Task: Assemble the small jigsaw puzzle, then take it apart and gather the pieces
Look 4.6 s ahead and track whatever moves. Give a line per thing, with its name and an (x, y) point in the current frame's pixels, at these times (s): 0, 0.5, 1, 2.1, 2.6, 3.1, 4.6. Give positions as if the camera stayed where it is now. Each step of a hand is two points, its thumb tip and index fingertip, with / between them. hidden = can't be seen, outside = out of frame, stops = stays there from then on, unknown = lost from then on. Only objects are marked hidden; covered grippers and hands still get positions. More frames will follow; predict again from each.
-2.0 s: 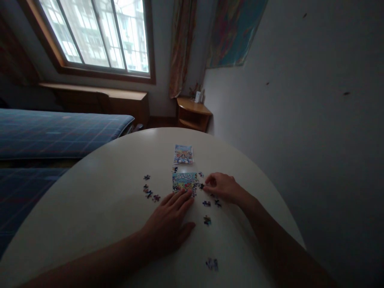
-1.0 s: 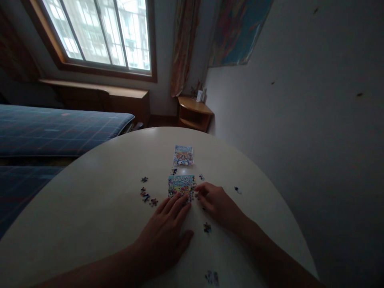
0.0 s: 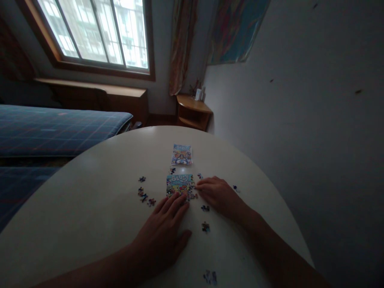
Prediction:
dark multicolored puzzle piece: (195, 187) (204, 188) (202, 192) hidden hidden hidden hidden
left hand: (186, 230)/(191, 206) (187, 230)/(191, 206) (182, 227)/(189, 204) (164, 215)/(176, 202) (144, 211)/(149, 207) (135, 201)/(140, 196) (149, 192)/(148, 193)
right hand: (201, 191)/(194, 189) (207, 192)/(203, 187) (206, 194)/(205, 192) (185, 222)/(187, 222) (186, 223)/(188, 223) (207, 224)/(209, 220) (210, 213)/(211, 212)

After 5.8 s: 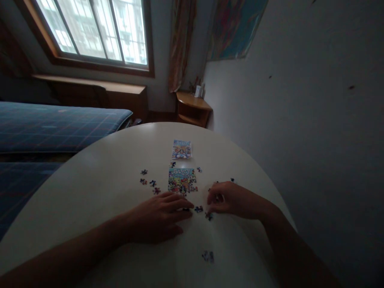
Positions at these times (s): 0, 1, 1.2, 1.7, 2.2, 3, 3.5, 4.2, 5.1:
blue-green puzzle piece: (144, 172) (144, 172) (144, 172) (144, 172) (143, 173) (180, 196) (184, 194) (192, 187) (191, 181)
left hand: (181, 230)/(195, 219) (183, 249)/(202, 219) (183, 248)/(203, 219) (169, 193)/(171, 190) (144, 173)/(142, 172) (179, 199)/(176, 197) (177, 194)/(181, 195) (179, 200)/(183, 195) (184, 223)/(190, 199)
right hand: (209, 211)/(208, 209) (214, 222)/(213, 221) (214, 207)/(214, 208) (212, 203)/(211, 203) (211, 202)/(210, 203) (184, 207)/(177, 191) (186, 202)/(183, 193) (195, 191)/(190, 185) (197, 183)/(191, 180)

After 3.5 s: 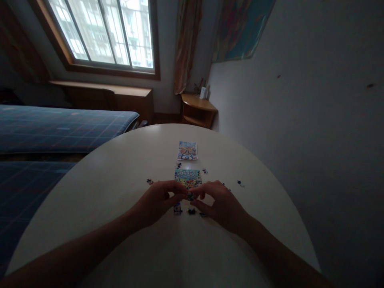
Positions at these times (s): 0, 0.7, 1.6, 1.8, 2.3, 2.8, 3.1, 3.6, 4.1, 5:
blue-green puzzle piece: (190, 195) (198, 189) (197, 183) stops
pale lilac puzzle piece: hidden hidden hidden hidden hidden (217, 205) (217, 205) (210, 204) (207, 204) (204, 200)
left hand: (184, 195)/(188, 196) (185, 201)/(189, 197) (190, 225)/(197, 200) (190, 224)/(197, 200) (189, 225)/(197, 200) (189, 224)/(197, 200) (189, 225)/(196, 200) (189, 224)/(197, 200) (187, 223)/(198, 200) (196, 248)/(209, 226)
right hand: (193, 203)/(189, 194) (201, 192)/(197, 186) (203, 184)/(197, 181) (203, 184)/(197, 181) (202, 186)/(198, 186) (216, 184)/(208, 185) (221, 199)/(219, 198) (216, 205)/(212, 205) (213, 206)/(212, 203) (225, 205)/(228, 204)

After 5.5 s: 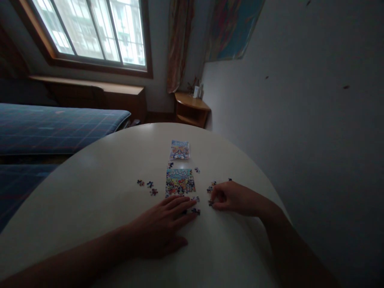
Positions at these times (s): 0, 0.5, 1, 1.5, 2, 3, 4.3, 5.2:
blue and red puzzle piece: (196, 211) (197, 212) (199, 212) (204, 219) stops
green and orange puzzle piece: (211, 203) (210, 203) (208, 205) (204, 206) (201, 211) (200, 211) (203, 213) (204, 212)
left hand: (183, 244)/(199, 216) (186, 246)/(201, 217) (186, 247)/(201, 218) (189, 256)/(205, 226) (196, 272)/(207, 229) (199, 280)/(207, 230) (199, 283)/(206, 231) (199, 280)/(205, 229)
right hand: (215, 208)/(213, 204) (214, 207)/(213, 203) (212, 209)/(210, 201) (207, 209)/(207, 207) (204, 212)/(203, 211) (205, 214)/(202, 211) (205, 209)/(199, 213) (206, 213)/(198, 207)

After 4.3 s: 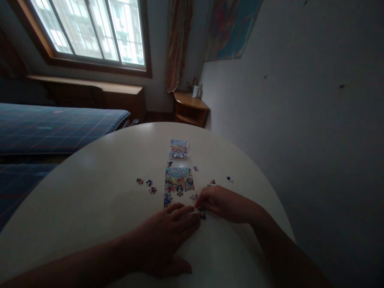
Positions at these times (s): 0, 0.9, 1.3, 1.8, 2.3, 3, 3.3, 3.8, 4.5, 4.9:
navy and white puzzle piece: (230, 179) (230, 179) (230, 179) (230, 179) (230, 179) (230, 179) (231, 179) (220, 177) stops
left hand: (196, 278)/(204, 228) (197, 275)/(203, 226) (196, 273)/(205, 228) (196, 269)/(205, 227) (194, 267)/(203, 227) (194, 262)/(204, 224) (195, 263)/(203, 225) (194, 259)/(203, 224) (151, 190)/(151, 189) (150, 191)/(149, 189)
right hand: (203, 206)/(197, 210) (204, 211)/(197, 205) (210, 200)/(213, 198) (213, 192)/(213, 189) (214, 187)/(212, 187) (236, 170)/(233, 170) (233, 176)/(236, 179) (220, 177)/(222, 178) (204, 201)/(207, 197) (199, 221)/(199, 209)

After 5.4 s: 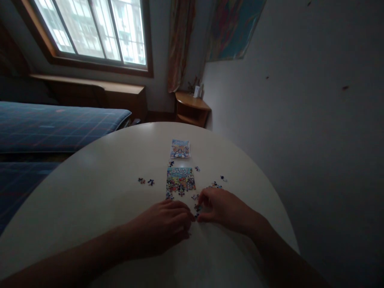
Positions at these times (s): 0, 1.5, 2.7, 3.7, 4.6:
left hand: (188, 233)/(191, 230) (192, 249)/(200, 239) (195, 264)/(201, 245) (193, 269)/(203, 246) (194, 271)/(204, 247)
right hand: (200, 220)/(200, 207) (205, 213)/(193, 207) (200, 212)/(202, 212) (201, 212)/(202, 213) (196, 202)/(204, 202)

